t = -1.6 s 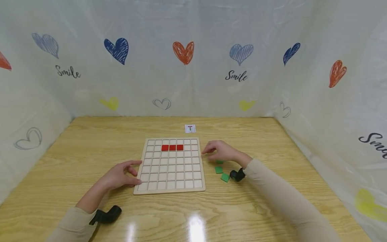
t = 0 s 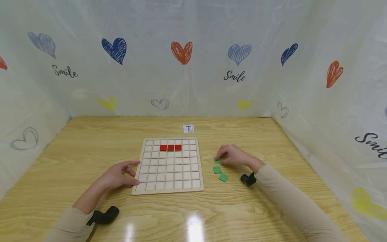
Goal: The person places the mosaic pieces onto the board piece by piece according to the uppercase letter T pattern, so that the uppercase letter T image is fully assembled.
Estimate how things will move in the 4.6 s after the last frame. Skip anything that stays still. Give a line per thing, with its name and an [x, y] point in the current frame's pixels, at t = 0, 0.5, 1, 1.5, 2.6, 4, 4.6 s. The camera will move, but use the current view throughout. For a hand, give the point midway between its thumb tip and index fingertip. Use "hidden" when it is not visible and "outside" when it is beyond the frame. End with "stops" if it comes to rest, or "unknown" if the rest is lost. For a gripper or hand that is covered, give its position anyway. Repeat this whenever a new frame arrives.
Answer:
green square mosaic tile: [218, 161] [214, 158] [205, 157] [196, 155] [181, 153] [171, 154] [170, 155]
right hand: [216, 163] [212, 160] [203, 158] [194, 157] [178, 155] [168, 156] [168, 156]

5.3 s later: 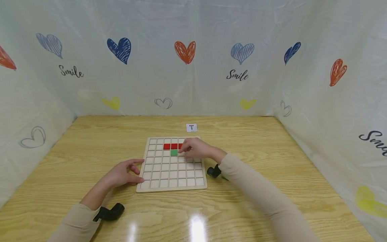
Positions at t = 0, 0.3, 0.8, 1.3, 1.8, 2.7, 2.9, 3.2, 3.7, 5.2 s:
green square mosaic tile: [220, 168] [220, 168] [220, 168] [220, 168] [220, 168] [220, 169] [219, 168] [219, 168] [215, 166] [192, 158]
right hand: [179, 157] [184, 159] [193, 161] [201, 162] [212, 164] [218, 171] [217, 171] [216, 171] [212, 168] [188, 161]

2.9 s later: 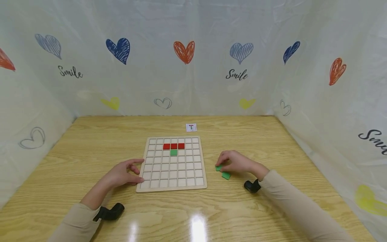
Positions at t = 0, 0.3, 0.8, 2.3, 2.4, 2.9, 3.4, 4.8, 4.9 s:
green square mosaic tile: [219, 168] [219, 168] [215, 165] [191, 158] [190, 158] [183, 158] [177, 158] [173, 160] [173, 160]
right hand: [217, 171] [216, 171] [211, 168] [187, 161] [186, 161] [179, 161] [173, 161] stops

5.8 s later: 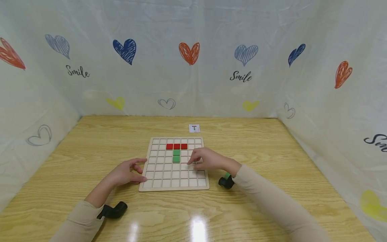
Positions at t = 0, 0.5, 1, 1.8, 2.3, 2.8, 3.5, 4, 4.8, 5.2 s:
green square mosaic tile: [227, 175] [227, 175] [227, 175] [228, 175] [230, 175] [227, 175] [213, 169] [204, 166] [190, 163] [186, 163]
right hand: [188, 169] [199, 171] [207, 173] [219, 179] [225, 179] [223, 178] [209, 172] [201, 170] [187, 166] [182, 166]

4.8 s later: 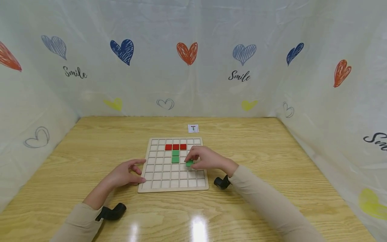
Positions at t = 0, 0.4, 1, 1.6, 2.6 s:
green square mosaic tile: [189, 163] [184, 163] [177, 165] [175, 167] [175, 167]
right hand: [186, 166] [181, 166] [173, 168] [171, 171] [184, 169]

